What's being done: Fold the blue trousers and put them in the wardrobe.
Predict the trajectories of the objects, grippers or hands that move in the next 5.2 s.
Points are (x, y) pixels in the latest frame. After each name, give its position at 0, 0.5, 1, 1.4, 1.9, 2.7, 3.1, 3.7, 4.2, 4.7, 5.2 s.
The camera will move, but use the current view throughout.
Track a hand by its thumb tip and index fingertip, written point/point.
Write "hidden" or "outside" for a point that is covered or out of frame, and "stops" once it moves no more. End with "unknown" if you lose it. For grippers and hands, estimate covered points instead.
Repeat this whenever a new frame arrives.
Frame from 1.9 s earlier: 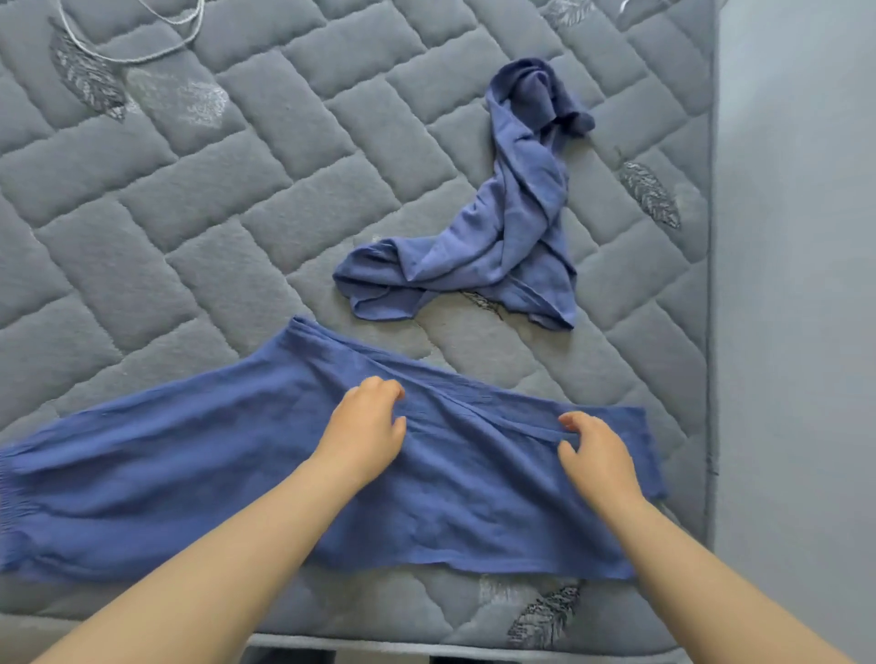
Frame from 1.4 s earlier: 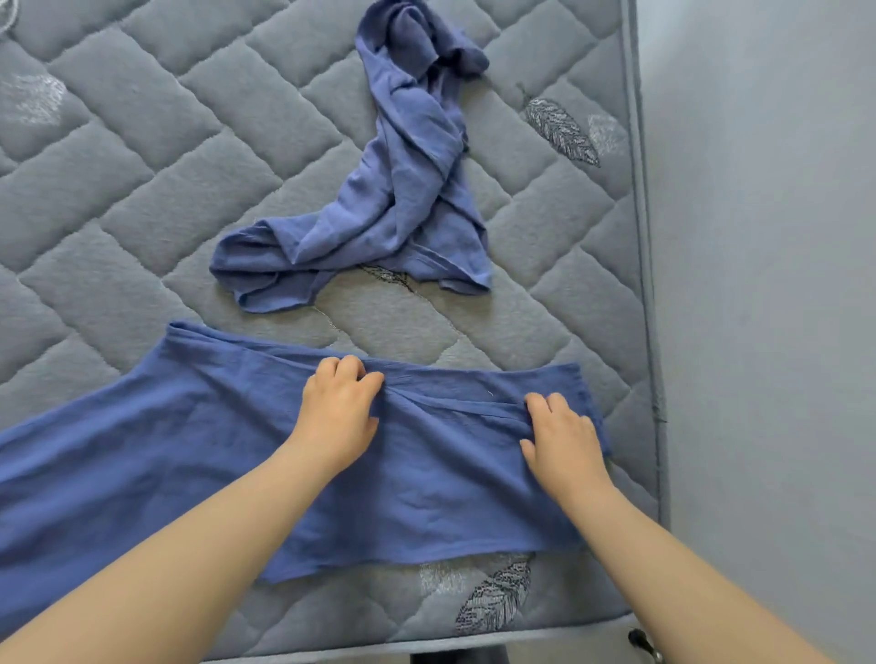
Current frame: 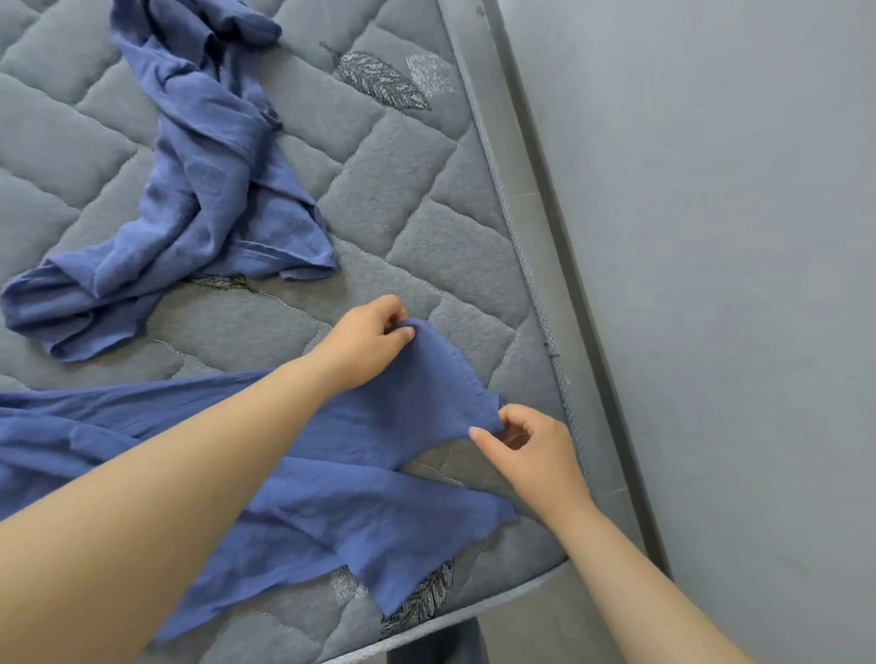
blue trousers: (233, 500) (185, 523) (259, 512) (93, 507) (15, 529) (84, 529) (77, 535) (90, 530) (87, 538) (53, 531) (78, 540)
left hand: (406, 328)/(398, 333) (348, 294)/(339, 301) (400, 304)/(402, 297) (278, 425)/(287, 413) (150, 406)/(150, 407) (141, 592)/(153, 562) (117, 635)/(133, 610) (136, 635)/(144, 611) (150, 630)/(165, 612) (141, 449)/(159, 409) (125, 398)/(113, 410)
right hand: (474, 433)/(500, 446) (460, 422)/(476, 441) (509, 408)/(520, 401) (389, 507)/(405, 486) (395, 338)/(382, 354) (330, 509)/(313, 491) (355, 516)/(326, 510) (324, 549)/(298, 542) (321, 533)/(322, 536) (324, 375)/(335, 336) (401, 391)/(413, 394)

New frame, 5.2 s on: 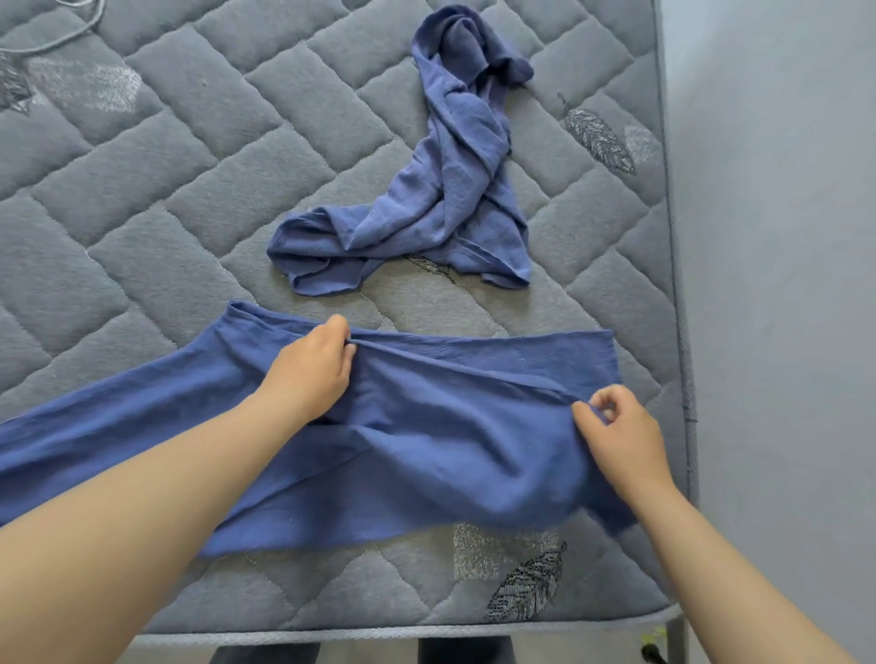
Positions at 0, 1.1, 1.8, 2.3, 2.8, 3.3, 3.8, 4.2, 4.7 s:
blue trousers: (294, 445) (306, 405) (302, 425) (302, 430) (314, 431) (314, 435) (308, 438) (274, 445) (254, 444)
left hand: (348, 340)/(337, 346) (396, 359)/(390, 348) (318, 497)/(316, 472) (312, 512)/(330, 509) (346, 542)/(348, 515) (361, 527)/(367, 525) (339, 494)/(345, 500) (195, 511)/(195, 493) (24, 532)/outside
right hand: (575, 408)/(589, 414) (597, 350)/(601, 350) (612, 420)/(619, 447) (619, 419)/(621, 442) (591, 435)/(590, 450) (574, 477)/(567, 501) (522, 456)/(512, 490) (303, 452)/(295, 450) (181, 471)/(209, 439)

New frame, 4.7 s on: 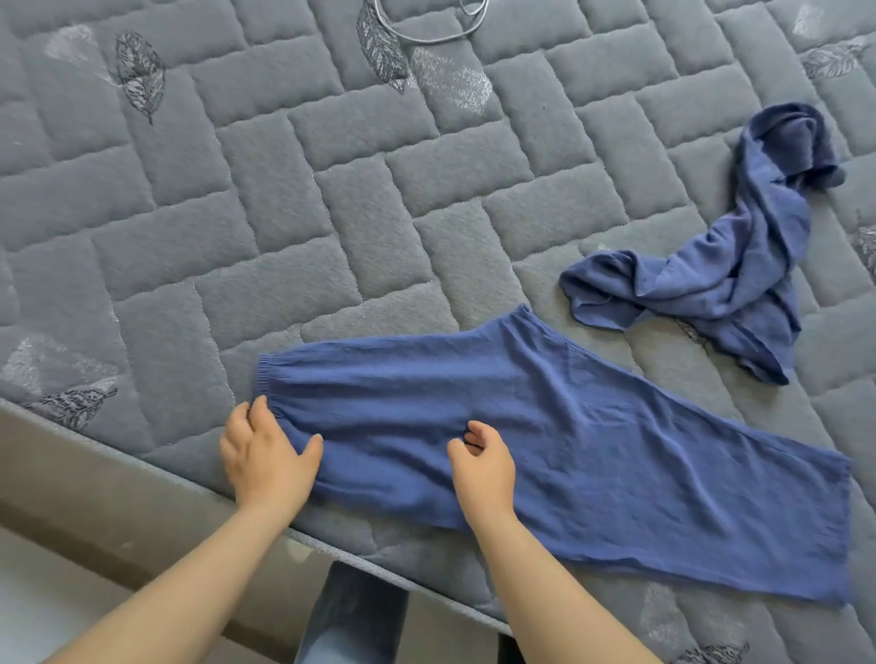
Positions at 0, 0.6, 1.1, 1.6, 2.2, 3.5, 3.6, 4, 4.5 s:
blue trousers: (534, 445) (569, 455) (615, 469) (653, 483) (720, 496) (733, 514) (726, 505) (719, 514) (736, 522)
left hand: (314, 439)/(261, 405) (375, 419)/(361, 419) (511, 493)/(512, 465) (616, 516)/(610, 500) (839, 575)/(821, 547) (774, 471)/(777, 458) (769, 452)/(770, 429) (826, 472)/(806, 432) (857, 473)/(841, 468)
right hand: (456, 441)/(468, 419) (495, 440)/(489, 428) (532, 422)/(537, 433) (622, 444)/(635, 449) (819, 491)/(842, 507) (869, 555)/(871, 556) (830, 568)/(830, 584) (835, 575)/(857, 609) (842, 580)/(859, 595)

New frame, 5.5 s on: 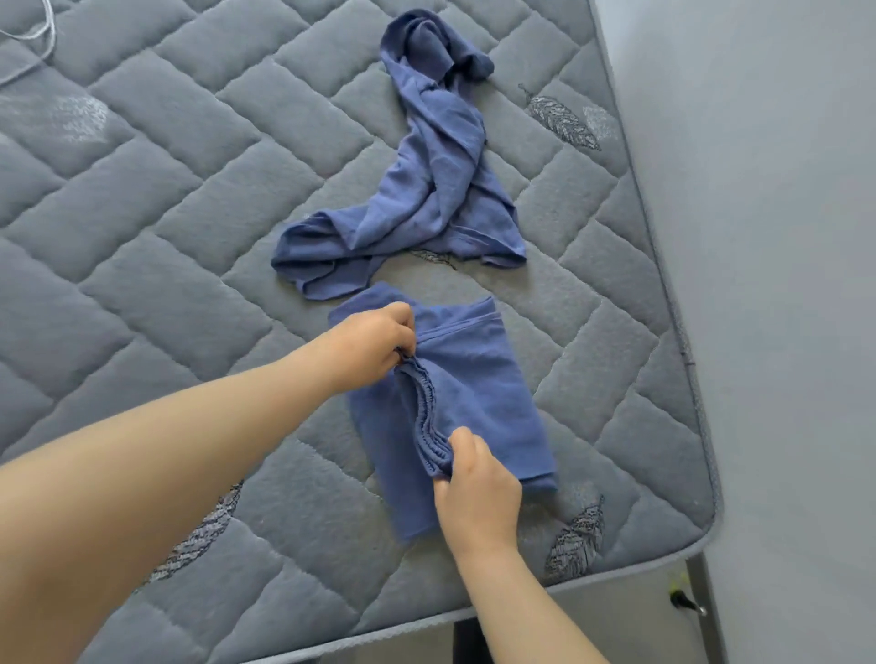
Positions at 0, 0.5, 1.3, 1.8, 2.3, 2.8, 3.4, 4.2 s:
blue trousers: (452, 411) (434, 407) (434, 407) (448, 424) hidden hidden hidden hidden
left hand: (394, 350)/(405, 353) (361, 365)/(375, 364) (408, 404)/(367, 417) (366, 404)/(355, 419) unknown
right hand: (441, 470)/(450, 460) (413, 484)/(419, 463) (477, 386)/(503, 372) (490, 338)/(515, 359) unknown

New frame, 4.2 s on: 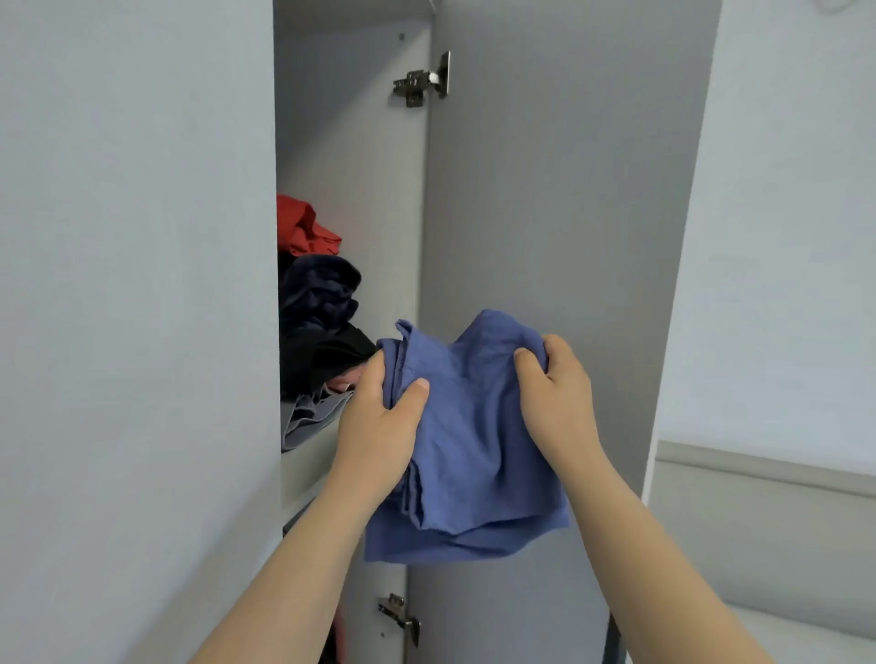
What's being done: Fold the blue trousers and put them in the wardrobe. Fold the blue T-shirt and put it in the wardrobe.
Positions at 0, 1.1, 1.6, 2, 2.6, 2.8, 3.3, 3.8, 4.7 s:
blue trousers: (468, 438) (327, 157) (283, 157) (256, 226) (265, 226) (260, 226) (264, 234) (275, 220) (275, 220)
left hand: (422, 379)/(427, 355) (287, 102)/(267, 60) (250, 108)/(244, 73) (219, 190)/(211, 182) (205, 185)/(174, 176) (211, 187)/(191, 180) (242, 196)/(237, 210) (288, 206)/(283, 188) (456, 313)/(455, 283)
right hand: (530, 355)/(534, 375) (363, 99)/(350, 96) (310, 113)/(301, 109) (270, 193)/(267, 205) (265, 200)/(259, 197) (239, 187)/(224, 167) (250, 211)/(250, 220) (320, 209)/(312, 189) (498, 312)/(490, 286)

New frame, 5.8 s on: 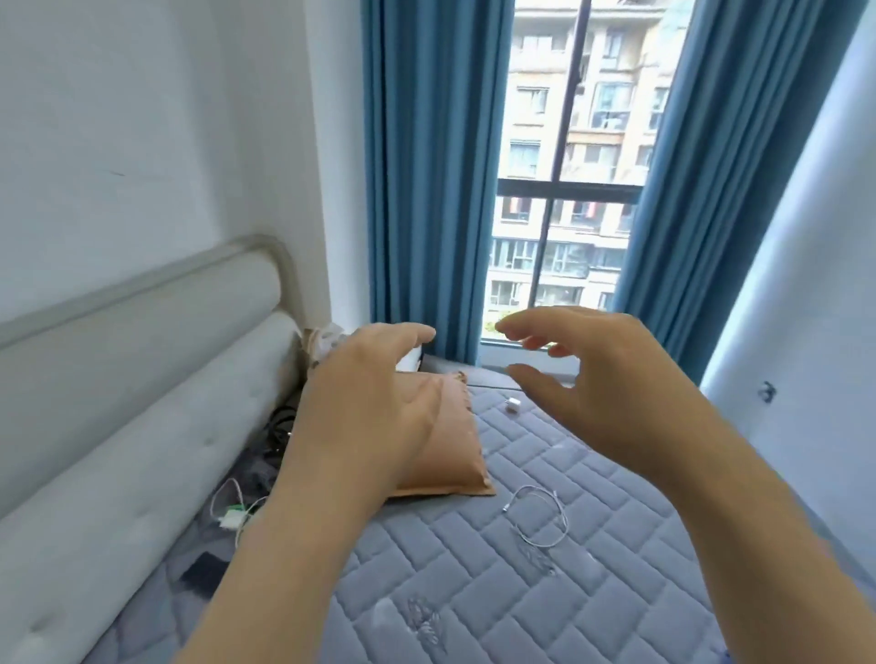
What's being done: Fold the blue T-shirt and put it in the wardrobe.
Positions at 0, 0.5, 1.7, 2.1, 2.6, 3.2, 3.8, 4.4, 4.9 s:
blue T-shirt: hidden (782, 637) (782, 637) (782, 637) (782, 637) outside outside outside outside
left hand: (435, 378)/(442, 330) (858, 559)/(848, 511) outside outside outside outside outside outside outside
right hand: (512, 373)/(493, 331) outside outside outside outside outside outside outside outside

